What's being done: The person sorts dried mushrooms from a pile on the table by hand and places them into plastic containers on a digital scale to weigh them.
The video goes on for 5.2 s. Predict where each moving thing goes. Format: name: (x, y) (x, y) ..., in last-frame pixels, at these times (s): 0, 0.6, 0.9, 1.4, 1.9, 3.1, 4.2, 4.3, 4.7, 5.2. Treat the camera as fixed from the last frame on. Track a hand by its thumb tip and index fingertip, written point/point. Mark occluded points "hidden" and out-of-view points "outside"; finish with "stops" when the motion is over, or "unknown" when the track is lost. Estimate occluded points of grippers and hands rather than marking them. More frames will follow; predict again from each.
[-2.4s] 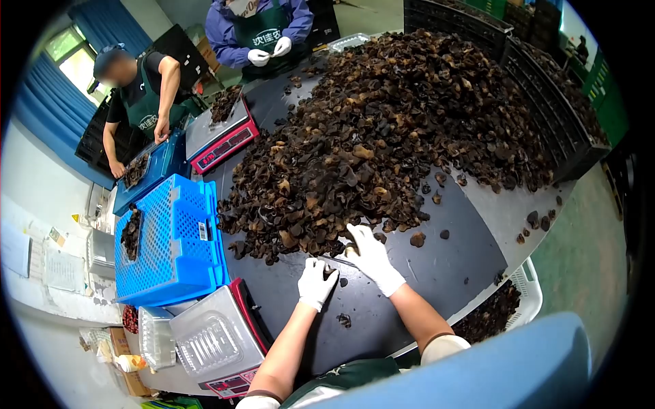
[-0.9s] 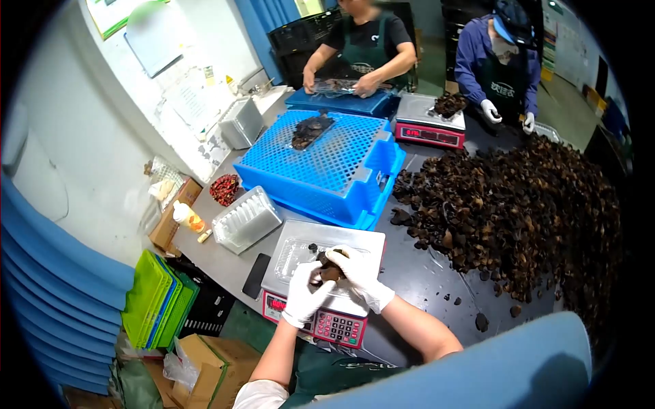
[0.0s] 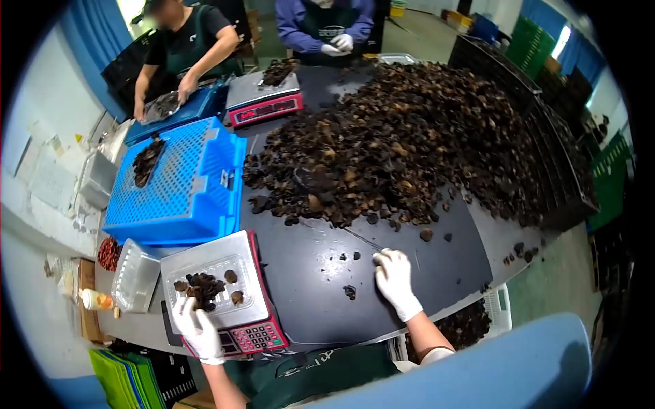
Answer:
left hand: (199, 313)/(193, 299) (350, 295)/(355, 293) (284, 292)/(288, 291) (278, 289)/(271, 268) (418, 280)/(418, 257) (355, 298)/(354, 278) (421, 341)/(425, 334) (405, 290)/(408, 276) (412, 348)/(418, 340) (327, 359)/(337, 349)
right hand: (378, 267)/(377, 258) (383, 282)/(381, 275) (332, 291)/(333, 270) (331, 276)/(346, 249) (435, 325)/(443, 311) (416, 281)/(430, 266) (450, 289)/(461, 277) (427, 286)/(439, 269) (445, 287)/(454, 273) (396, 360)/(376, 348)

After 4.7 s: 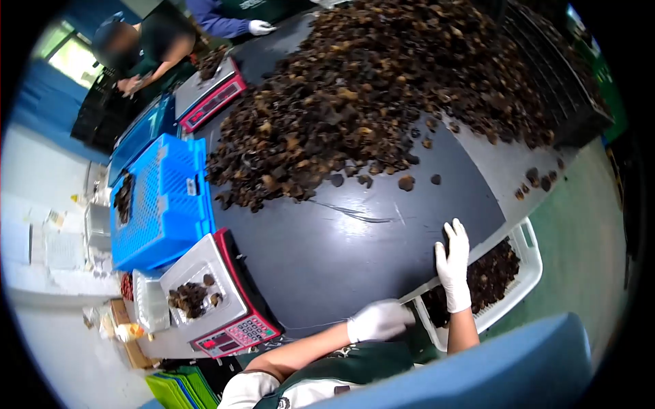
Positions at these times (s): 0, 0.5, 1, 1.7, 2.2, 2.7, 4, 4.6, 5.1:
handful of dried mushrooms: hidden hidden hidden (302, 201) (314, 211) (328, 240) (325, 277) stops
left hand: (402, 328)/(411, 317) (318, 344)/(329, 332) (249, 197)/(233, 194) (298, 207)/(281, 189) (306, 228)/(295, 208) (314, 268)/(305, 250) (314, 300)/(308, 285) (286, 300)/(280, 293) (327, 325)/(329, 314)
right hand: (441, 245)/(448, 225) (394, 337)/(368, 327) (409, 142)/(414, 129) (309, 217)/(300, 193) (313, 243)/(306, 215) (331, 262)/(325, 232) (325, 286)/(323, 255) (312, 245)/(305, 235) (316, 237)/(312, 226)

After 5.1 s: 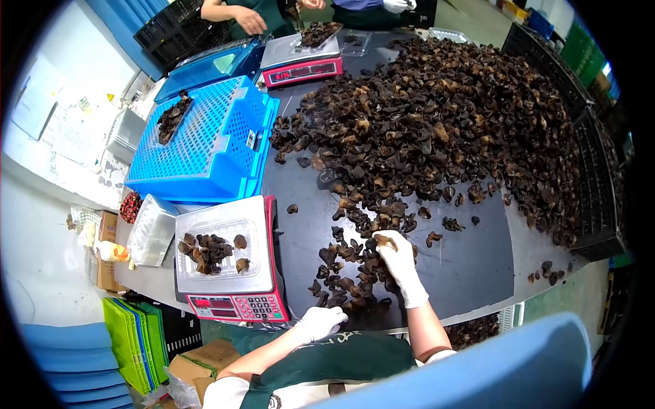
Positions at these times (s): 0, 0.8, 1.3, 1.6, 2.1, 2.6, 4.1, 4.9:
handful of dried mushrooms: (350, 278) (350, 278) (350, 278) (347, 271) (340, 278) (354, 290) (218, 256) (218, 256)
left hand: (339, 328)/(344, 319) (319, 275)/(316, 274) (322, 255)/(320, 250) (343, 255)/(345, 239) (311, 246)/(314, 234) (342, 314)/(325, 275) (188, 247)/(184, 232) (340, 310)/(341, 284)
right hand: (376, 246)/(375, 234) (431, 249)/(422, 249) (420, 264)/(419, 260) (340, 313)/(339, 296) (366, 281)/(369, 262) (372, 327)/(384, 288) (328, 254)/(337, 250) (521, 330)/(520, 322)

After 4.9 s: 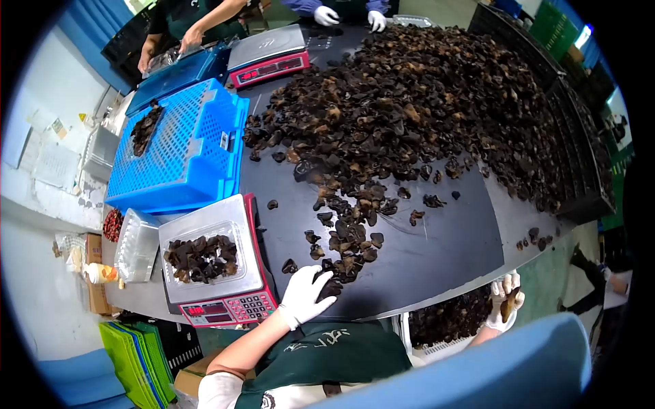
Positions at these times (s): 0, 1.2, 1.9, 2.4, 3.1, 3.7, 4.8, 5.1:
clear plastic tray: (203, 259) (203, 259) (203, 259) (223, 258) (176, 184) (171, 115) stops
clear plastic tray: hidden hidden hidden hidden hidden (131, 249) (194, 260) (196, 260)
handful of dried mushrooms: (205, 259) (201, 259) (207, 257) (226, 257) (176, 181) (171, 113) stops
left hand: (334, 298)/(330, 272) (189, 269)/(181, 261) (204, 277)/(184, 245) (178, 270)/(161, 258) (150, 224)/(149, 220) (131, 228)/(134, 226) (188, 291)/(184, 281) (290, 271)/(290, 252)
right hand: (518, 295)/(515, 288) (275, 249)/(268, 243) (301, 290)/(290, 281) (270, 244)/(269, 230) (192, 156)/(195, 153) (292, 180)/(285, 180) (395, 235)/(395, 225) (346, 220)/(356, 191)

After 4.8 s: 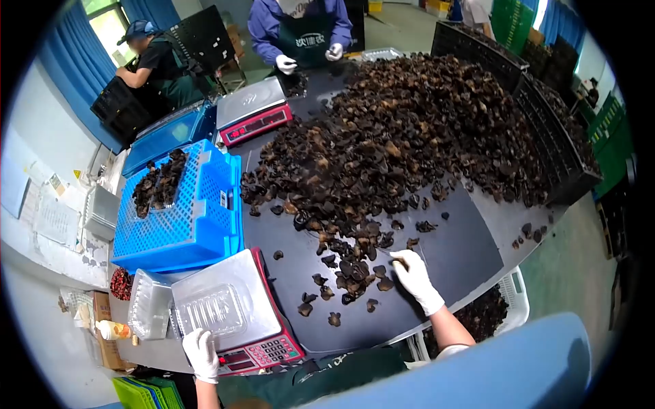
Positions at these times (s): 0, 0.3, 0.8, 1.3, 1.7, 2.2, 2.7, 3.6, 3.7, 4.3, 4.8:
handful of dried mushrooms: (353, 276) (350, 279) (371, 284) (368, 278) (368, 278) (363, 286) (359, 293) (359, 289) (359, 288) (361, 290) (352, 298)
left hand: (209, 342)/(205, 334) (306, 312)/(304, 295) (350, 280)/(350, 267) (306, 280)/(290, 271) (350, 303)/(345, 289) (333, 259)/(331, 251) (318, 249)/(310, 236) (362, 311)/(334, 266) (360, 311)/(338, 266) (331, 261)/(329, 254) (340, 288)/(335, 274)
right hand: (395, 264)/(393, 256) (348, 259)/(354, 231) (390, 299)/(388, 285) (331, 242)/(324, 233) (401, 244)/(391, 243) (386, 280)/(387, 264) (362, 244)/(364, 224) (371, 309)/(371, 266) (373, 313)/(368, 266) (469, 271)/(464, 262) (344, 279)/(349, 275)

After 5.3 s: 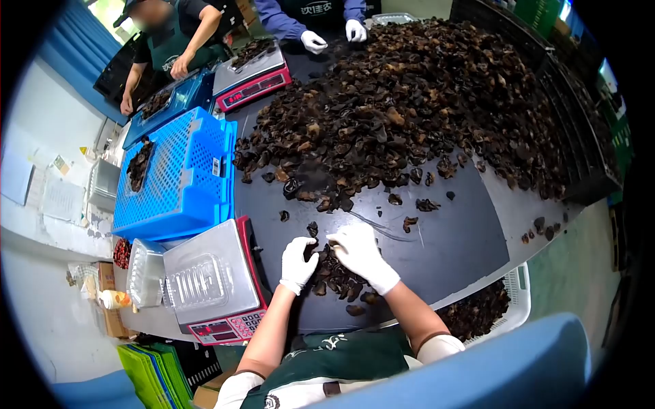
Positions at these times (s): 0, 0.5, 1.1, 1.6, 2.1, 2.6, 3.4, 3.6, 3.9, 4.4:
handful of dried mushrooms: (338, 274) (338, 274) (348, 275) (340, 286) (236, 277) (186, 285) (201, 286) (208, 278) stops
left hand: (316, 253)/(312, 242) (292, 223)/(285, 211) (342, 255)/(345, 242) (349, 296)/(339, 270) (231, 272)/(221, 261) (178, 278)/(173, 273) (210, 299)/(189, 274) (205, 304)/(176, 275) (251, 306)/(241, 286) (331, 297)/(327, 284)
right hand: (334, 247)/(332, 242) (345, 249)/(344, 244) (346, 263)/(351, 239) (343, 303)/(337, 269) (234, 285)/(216, 262) (197, 294)/(182, 274) (216, 292)/(190, 271) (237, 248)/(225, 232) (297, 276)/(287, 258) (353, 279)/(335, 260)

